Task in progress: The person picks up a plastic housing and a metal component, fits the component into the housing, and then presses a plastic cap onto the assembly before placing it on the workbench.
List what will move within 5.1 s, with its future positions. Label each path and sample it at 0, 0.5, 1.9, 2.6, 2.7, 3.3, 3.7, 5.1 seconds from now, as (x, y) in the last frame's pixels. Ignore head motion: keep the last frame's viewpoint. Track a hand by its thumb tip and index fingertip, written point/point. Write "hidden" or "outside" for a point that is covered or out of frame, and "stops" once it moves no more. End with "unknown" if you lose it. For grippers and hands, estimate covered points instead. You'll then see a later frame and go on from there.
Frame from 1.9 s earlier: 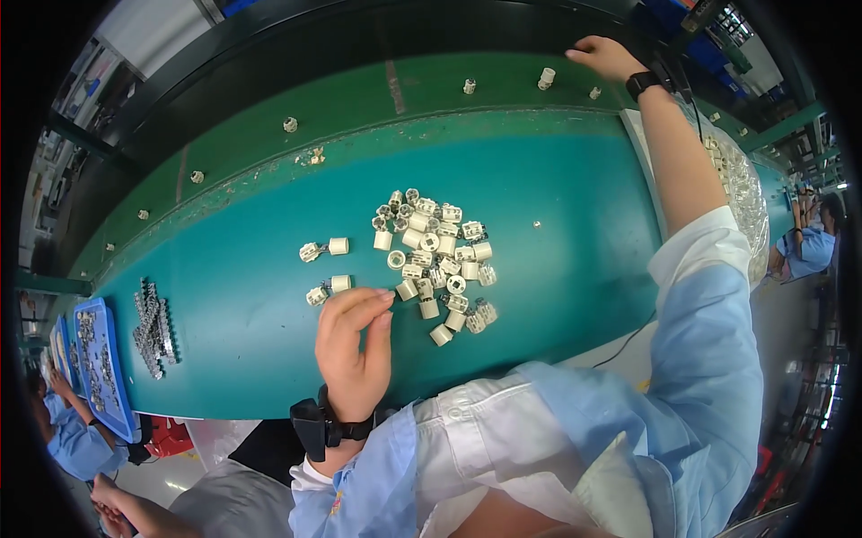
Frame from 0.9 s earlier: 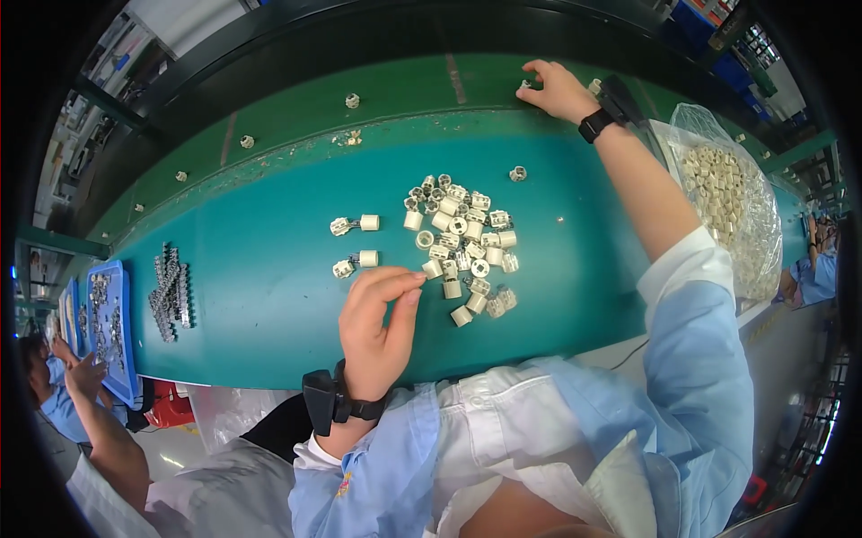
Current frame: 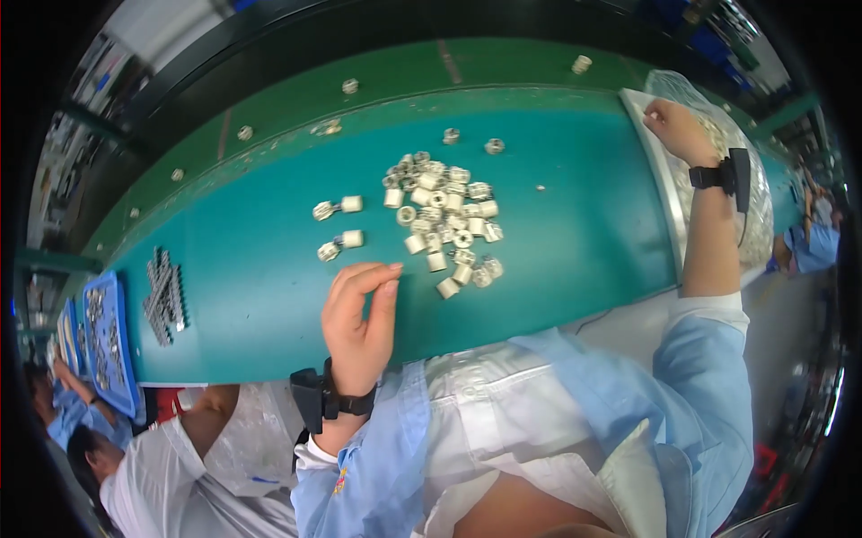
white plastic housing with metal insert: (350, 87) (350, 87) (350, 87) (408, 72) (409, 72) (457, 95) (455, 220) (462, 266)
white cylindrical plastic cap: hidden hidden (554, 122) (522, 111) (527, 108) (543, 104) (526, 158) (504, 242)
left hand: (388, 286)/(391, 274) (405, 291)/(410, 282) (371, 135)/(367, 125) (414, 75)/(397, 62) (416, 76)/(401, 65) (463, 106)/(459, 87) (467, 232)/(451, 190) (473, 279)/(454, 249)
right hand: (641, 121)/(641, 110) (669, 153)/(671, 148) (547, 133)/(540, 109) (517, 116)/(513, 99) (523, 110)/(517, 95) (559, 90)/(527, 97) (551, 146)/(514, 138) (520, 255)/(512, 222)

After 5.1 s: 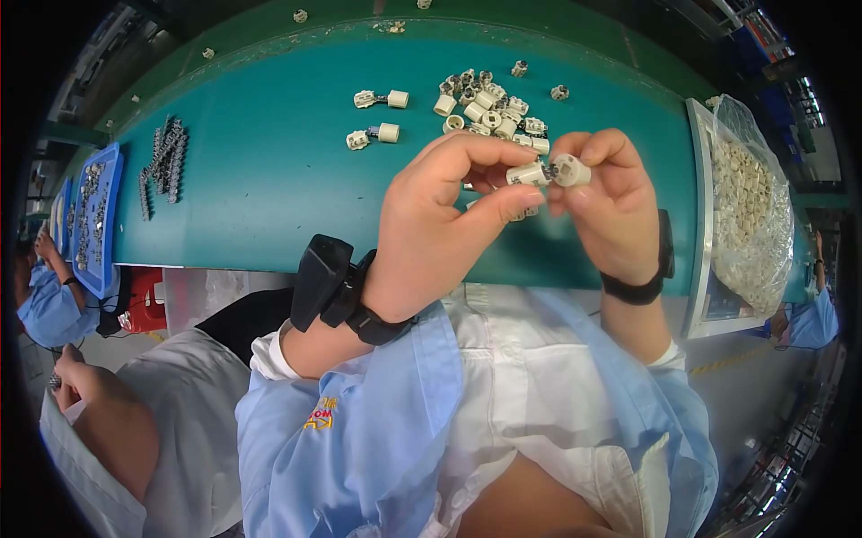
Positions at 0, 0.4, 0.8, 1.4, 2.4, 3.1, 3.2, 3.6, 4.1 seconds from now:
white plastic housing with metal insert: (528, 175) (517, 174) (518, 184) (516, 191) (523, 193) (581, 32) (605, 24) (626, 41) hidden
white cylindrical plastic cap: (572, 171) (572, 169) (558, 180) (558, 189) (549, 192) (601, 33) (617, 23) (629, 34) hidden
white plastic housing with metal insert: (424, 4) (424, 4) (424, 4) (424, 4) (424, 4) (424, 4) (424, 4) (424, 4) outside
left hand: (531, 196)/(521, 158) (524, 197)/(514, 161) (508, 205)/(508, 175) (497, 210)/(501, 179) (502, 202)/(501, 187) (515, 146)/(498, 96) (513, 146)/(499, 105) (515, 163)/(513, 127) (508, 147)/(506, 125)
right hand: (586, 189)/(585, 154) (573, 193)/(584, 143) (558, 208)/(566, 167) (561, 215)/(567, 176) (542, 211)/(536, 175) (591, 35)/(592, 21) (607, 24)/(608, 13) (625, 42)/(622, 25) (562, 26)/(560, 10)

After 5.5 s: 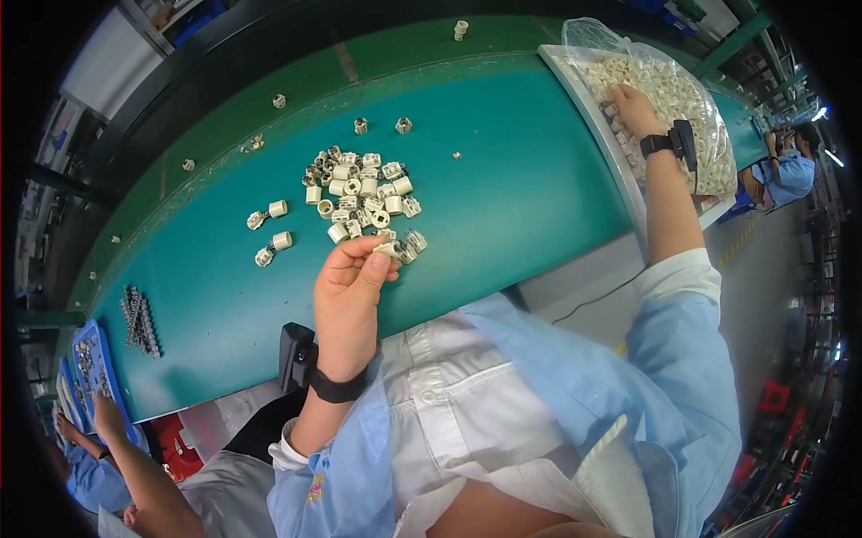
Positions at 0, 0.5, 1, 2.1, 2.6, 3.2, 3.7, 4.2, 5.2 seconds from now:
white plastic housing with metal insert: (387, 247) (368, 261) (337, 266) (310, 271) (320, 264) (338, 269) (349, 271) (362, 258) (477, 31)
white cylindrical plastic cap: hidden hidden hidden (403, 219) (399, 225) (409, 233) (406, 243) (399, 239) (479, 22)
left hand: (380, 254)/(384, 240) (377, 257)/(379, 242) (371, 258)/(374, 241) (370, 252)/(363, 230) (370, 252)/(364, 234) (385, 272)/(365, 247) (388, 277)/(367, 267) (394, 272)/(377, 262) (343, 243)/(333, 232)
right hand: (606, 96)/(608, 92) (613, 102)/(613, 100) (630, 88)/(630, 89) (429, 223)/(407, 193) (420, 244)/(405, 211) (429, 251)/(407, 219) (424, 259)/(403, 229) (413, 257)/(391, 226) (480, 33)/(471, 18)

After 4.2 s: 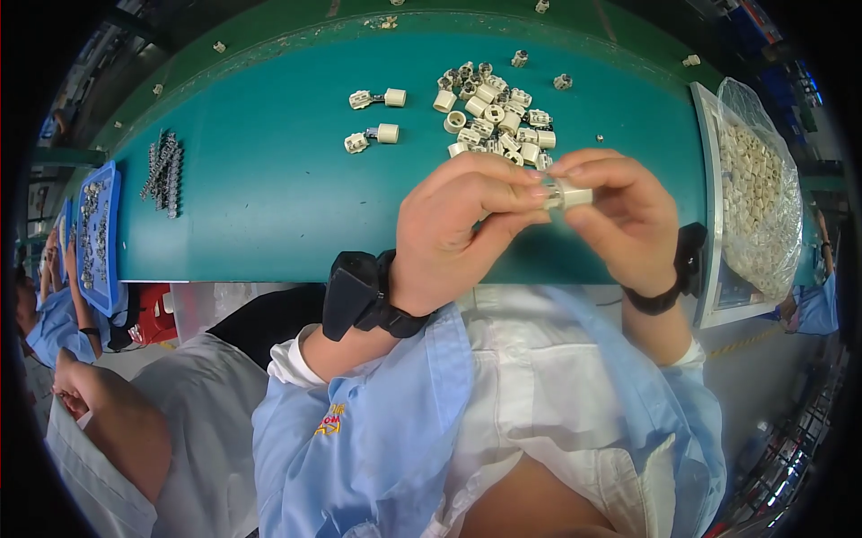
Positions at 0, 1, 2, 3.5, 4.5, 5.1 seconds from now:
white plastic housing with metal insert: (552, 196) (639, 40) (682, 54) stops
white cylindrical plastic cap: (576, 194) (643, 32) (690, 50) stops
white plastic housing with metal insert: (543, 5) (543, 5) (595, 190) (531, 187) (515, 180) (517, 190)
white cylindrical plastic cap: hidden hidden hidden hidden (660, 148) (562, 174)
left hand: (534, 220)/(533, 202) (491, 165)/(490, 148) (567, 192)/(570, 174) (501, 190)/(510, 174) (495, 181)/(505, 164) (512, 197)/(516, 167)
right hand: (568, 215)/(566, 176) (639, 37)/(635, 20) (588, 211)/(585, 176) (711, 154)/(712, 149) (657, 153)/(650, 122) (566, 200)/(558, 150)

